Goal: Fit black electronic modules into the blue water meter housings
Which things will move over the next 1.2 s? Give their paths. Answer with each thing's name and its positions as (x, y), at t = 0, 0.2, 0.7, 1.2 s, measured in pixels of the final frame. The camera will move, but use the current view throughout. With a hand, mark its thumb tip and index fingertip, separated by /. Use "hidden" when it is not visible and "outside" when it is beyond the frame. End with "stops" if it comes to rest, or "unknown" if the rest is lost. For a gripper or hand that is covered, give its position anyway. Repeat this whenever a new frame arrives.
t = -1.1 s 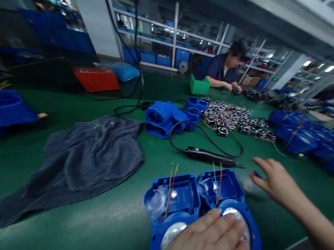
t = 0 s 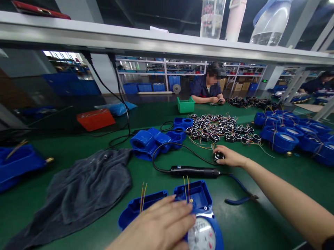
black electronic module with wires: (219, 156) (219, 154) (228, 164) (223, 171)
left hand: (186, 245)/(200, 222) (196, 188)/(200, 183) (223, 169)/(216, 171) (199, 207)/(199, 200)
right hand: (216, 159)/(215, 153) (215, 155)/(218, 150) (229, 172)/(223, 156) (225, 176)/(219, 160)

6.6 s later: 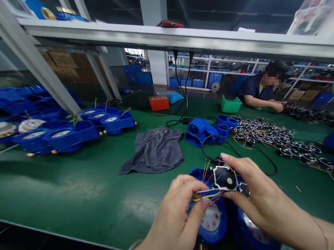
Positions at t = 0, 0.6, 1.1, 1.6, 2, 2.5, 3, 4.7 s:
black electronic module with wires: (225, 178) (219, 175) (226, 164) (221, 172) (208, 177) (208, 178) (205, 179) (213, 175)
left hand: (208, 203)/(210, 189) (203, 201)/(208, 203) (199, 185)/(207, 179) (201, 172)/(200, 178) (190, 205)/(194, 203) (193, 210)/(194, 204) (192, 208)/(192, 203) (284, 219)/(282, 212)
right hand: (233, 186)/(223, 160) (229, 185)/(223, 157) (231, 175)/(225, 156) (223, 180)/(217, 167) (214, 186)/(206, 176) (213, 185)/(207, 176) (210, 185)/(204, 170) (239, 166)/(238, 158)

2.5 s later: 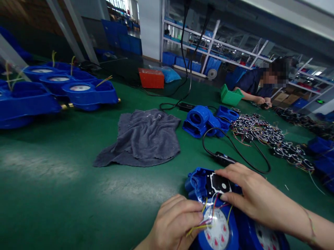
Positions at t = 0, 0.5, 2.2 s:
black electronic module with wires: (220, 184) (215, 185) (227, 181)
left hand: (201, 229)/(205, 223) (200, 227)/(201, 220) (317, 245)/(304, 230)
right hand: (224, 193)/(215, 179) (219, 192)/(210, 171) (241, 165)/(240, 156)

